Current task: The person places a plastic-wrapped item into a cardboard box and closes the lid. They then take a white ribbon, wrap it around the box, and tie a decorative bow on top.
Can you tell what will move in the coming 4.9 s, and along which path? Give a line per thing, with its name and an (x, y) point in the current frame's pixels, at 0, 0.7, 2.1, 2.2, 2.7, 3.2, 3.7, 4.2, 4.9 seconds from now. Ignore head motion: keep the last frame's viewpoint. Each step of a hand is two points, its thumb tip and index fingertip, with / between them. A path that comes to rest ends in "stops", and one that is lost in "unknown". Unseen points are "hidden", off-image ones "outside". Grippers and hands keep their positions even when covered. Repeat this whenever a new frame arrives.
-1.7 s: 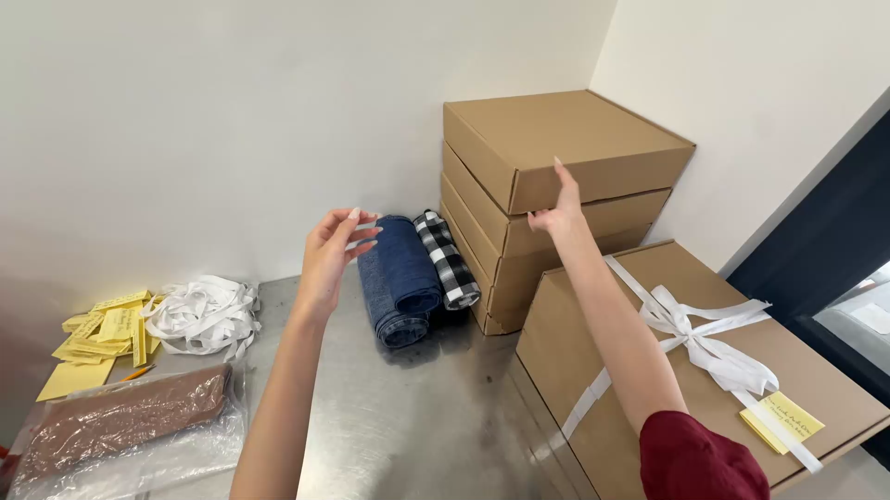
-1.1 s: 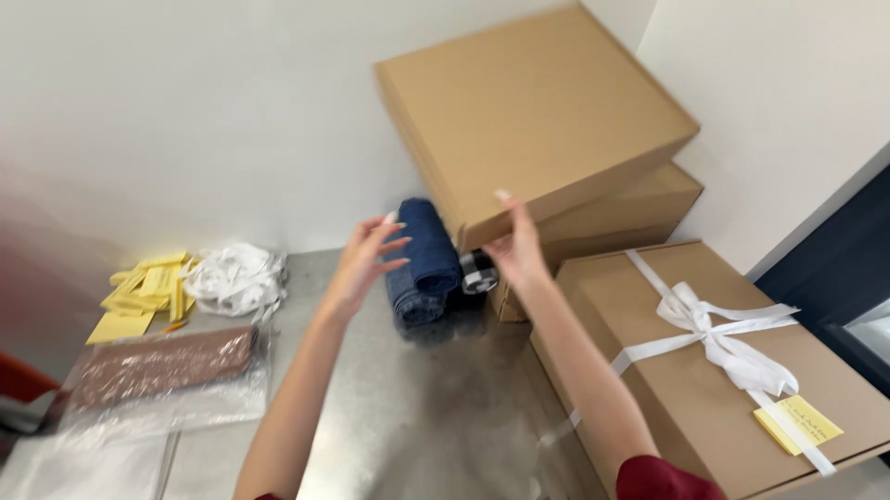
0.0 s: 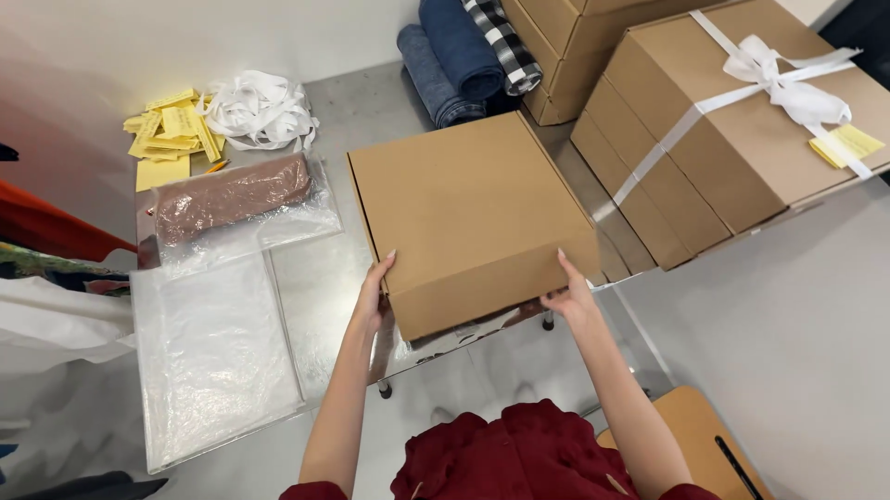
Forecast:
brown cardboard box with hinged lid: (470, 222) (477, 194) (453, 142) stops
brown roll in clear plastic bag: (239, 208) (239, 208) (239, 208) (239, 208) (247, 209) (247, 206) (409, 190) (464, 191) (452, 203)
left hand: (401, 244)/(384, 253) (352, 175)/(349, 161) (178, 239)/(191, 245) (158, 246)/(169, 251) (169, 209)/(179, 239) (138, 184)/(154, 205) (302, 166)/(314, 183) (413, 195)/(404, 189) (447, 225)/(449, 202)
right hand: (559, 242)/(559, 265) (618, 114)/(602, 106) (295, 195)/(300, 194) (290, 213)/(301, 200) (302, 188)/(328, 201) (310, 178)/(315, 182) (478, 160)/(477, 165) (526, 173)/(529, 173) (480, 211)/(474, 195)

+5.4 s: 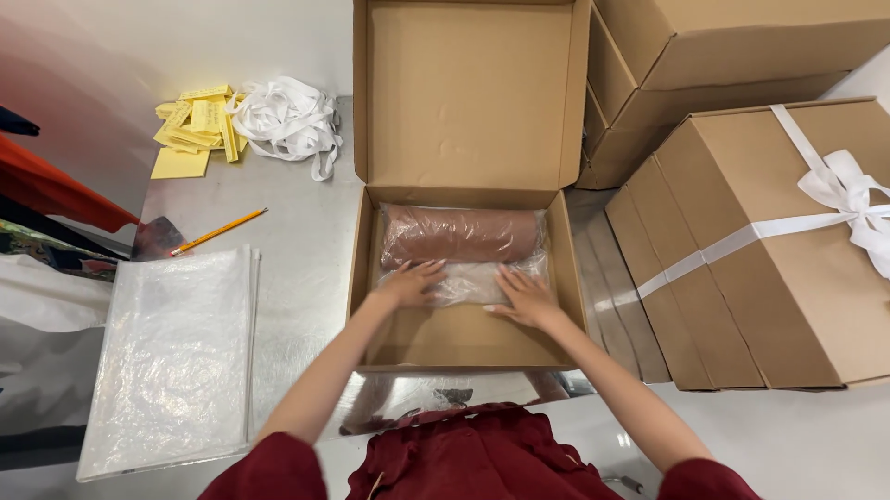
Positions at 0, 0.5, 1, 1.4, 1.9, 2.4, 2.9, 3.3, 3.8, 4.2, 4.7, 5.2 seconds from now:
brown cardboard box with hinged lid: (464, 192) (466, 185) (458, 219) (460, 235) (458, 218) (453, 216) (446, 232) (456, 280) (458, 352) (455, 344) (434, 337) (431, 326)
brown roll in clear plastic bag: (463, 250) (452, 265) (452, 265) (452, 265) (452, 265) (452, 265) (452, 265) (452, 265) hidden hidden hidden hidden
left hand: (442, 292)/(443, 277) (356, 134)/(351, 145) (347, 221)/(348, 226) (354, 230)/(345, 222) (360, 206)/(350, 198) (348, 150)/(338, 158) (330, 208)/(336, 203) (342, 242)/(337, 231) (326, 423)/(331, 404) (337, 467)/(350, 432) (322, 491)/(330, 427) (330, 477)/(329, 415)
right hand: (490, 307)/(494, 281) (565, 259)/(559, 235) (555, 264)/(580, 236) (586, 180)/(647, 156) (557, 211)/(560, 192) (601, 177)/(608, 158) (581, 157)/(619, 136) (638, 242)/(687, 175) (595, 409)/(585, 386) (571, 444)/(560, 402) (568, 428)/(543, 371) (559, 420)/(541, 366)

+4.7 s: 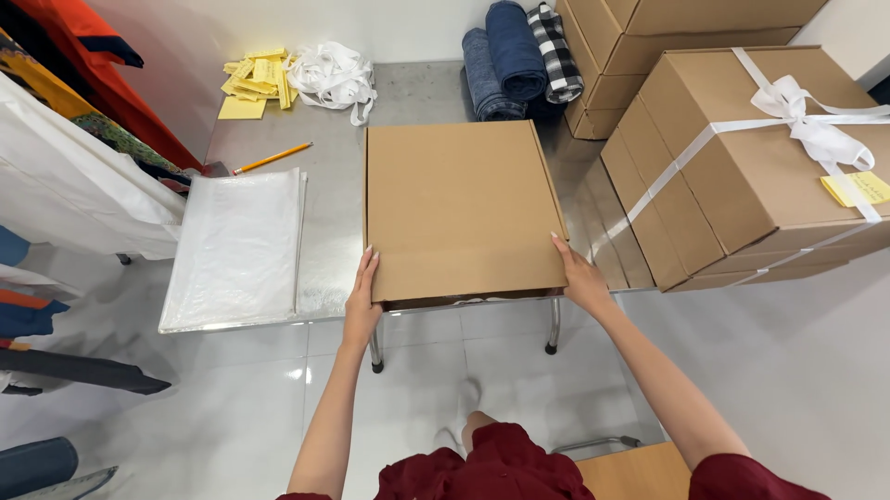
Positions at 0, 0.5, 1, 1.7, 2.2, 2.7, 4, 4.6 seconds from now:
brown cardboard box with hinged lid: (462, 211) (458, 211) (458, 200) (451, 188) stops
long white ribbon: hidden hidden hidden hidden hidden hidden (340, 87) (405, 131)
left hand: (371, 308)/(380, 253) (374, 308)/(377, 253) (389, 284)/(382, 249) (349, 220)/(346, 218) (296, 114)/(305, 118) (308, 95)/(316, 100) (370, 76)/(376, 83) (298, 134)/(304, 133)
right hand: (573, 286)/(552, 233) (566, 286)/(551, 238) (540, 269)/(553, 240) (517, 160)/(520, 156) (398, 100)/(399, 99) (332, 77)/(330, 76) (373, 75)/(360, 78) (494, 73)/(493, 69)

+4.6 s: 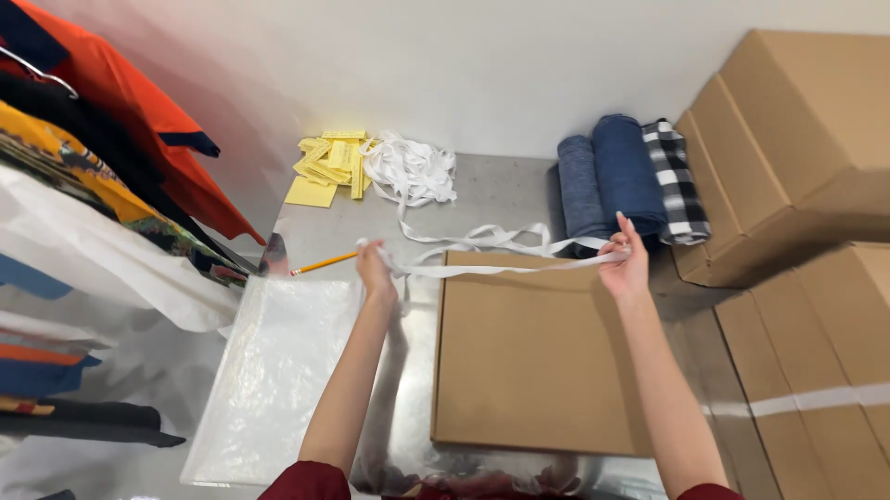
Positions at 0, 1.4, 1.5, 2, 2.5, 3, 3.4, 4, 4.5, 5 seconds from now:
long white ribbon: (501, 264) outside outside outside outside outside outside outside outside outside
left hand: (376, 244)/(381, 242) (517, 479)/(513, 484) (502, 495)/outside outside outside outside outside outside outside outside
right hand: (625, 221)/(621, 212) outside outside outside outside outside outside outside outside outside

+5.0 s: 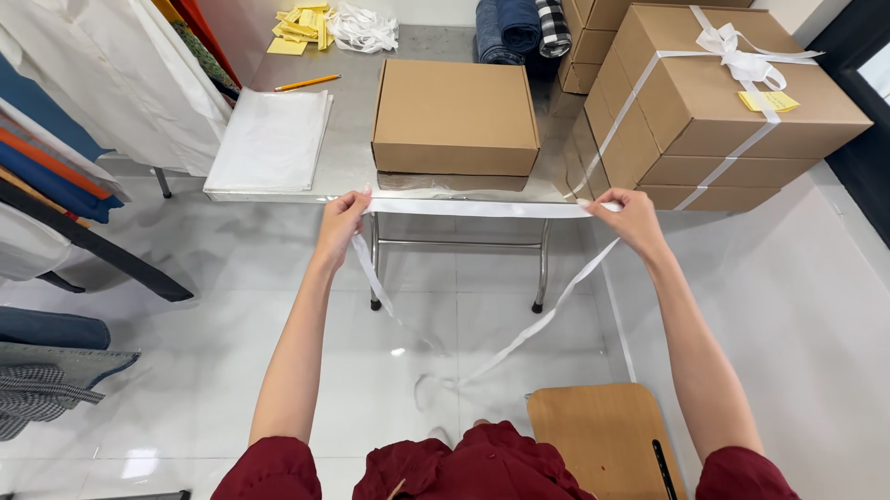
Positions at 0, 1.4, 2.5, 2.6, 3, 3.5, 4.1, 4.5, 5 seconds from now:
long white ribbon: (476, 208) (485, 198) (462, 147) (459, 136) (450, 114) (451, 101) (454, 106) (456, 115) (452, 117)
left hand: (370, 192)/(370, 210) (410, 188)/(407, 203) (373, 135)/(371, 145) (374, 125)/(371, 136) (378, 106)/(374, 115) (380, 86)/(372, 102) (380, 91)/(375, 99) (380, 99)/(379, 107) (372, 117)/(372, 126)
right hand: (586, 211)/(590, 211) (566, 198)/(570, 211) (554, 145)/(558, 153) (548, 133)/(552, 140) (516, 112)/(528, 121) (521, 99)/(533, 108) (534, 115)/(536, 116) (535, 129)/(537, 131) (529, 129)/(531, 134)

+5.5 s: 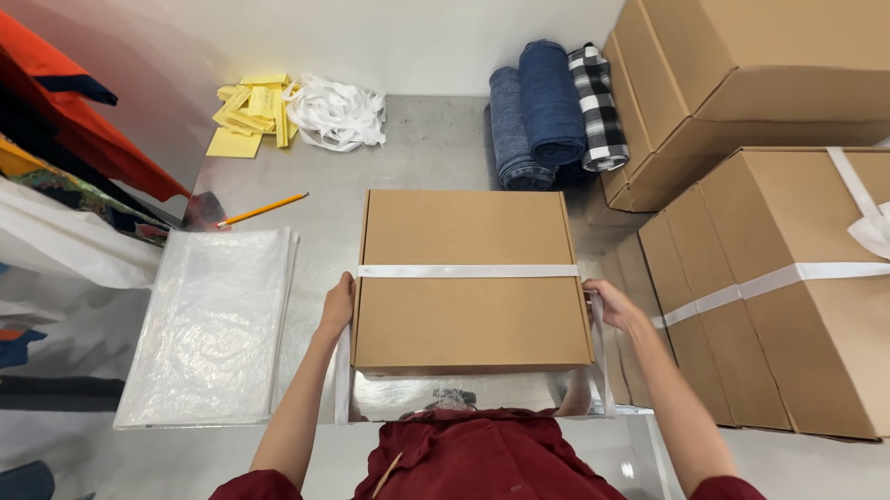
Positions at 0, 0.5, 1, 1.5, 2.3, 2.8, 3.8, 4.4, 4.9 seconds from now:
brown cardboard box with hinged lid: (470, 278) (481, 251) (491, 240) (481, 201) (485, 155) stops
long white ribbon: (469, 271) (469, 207) (584, 309) (567, 293) (488, 223) (483, 220) (471, 233) stops
left hand: (357, 280)/(357, 291) (345, 274)/(355, 268) (355, 267)/(352, 263) (356, 241)/(351, 254) (465, 211)/(473, 226) (472, 229)/(468, 232) (396, 212)/(417, 209) (377, 207)/(383, 206) (447, 206)/(455, 198)
right hand: (575, 287)/(578, 290) (589, 255)/(584, 257) (599, 245)/(593, 248) (592, 231)/(582, 240) (497, 215)/(490, 216) (492, 214)/(480, 222) (467, 237)/(466, 239) stops

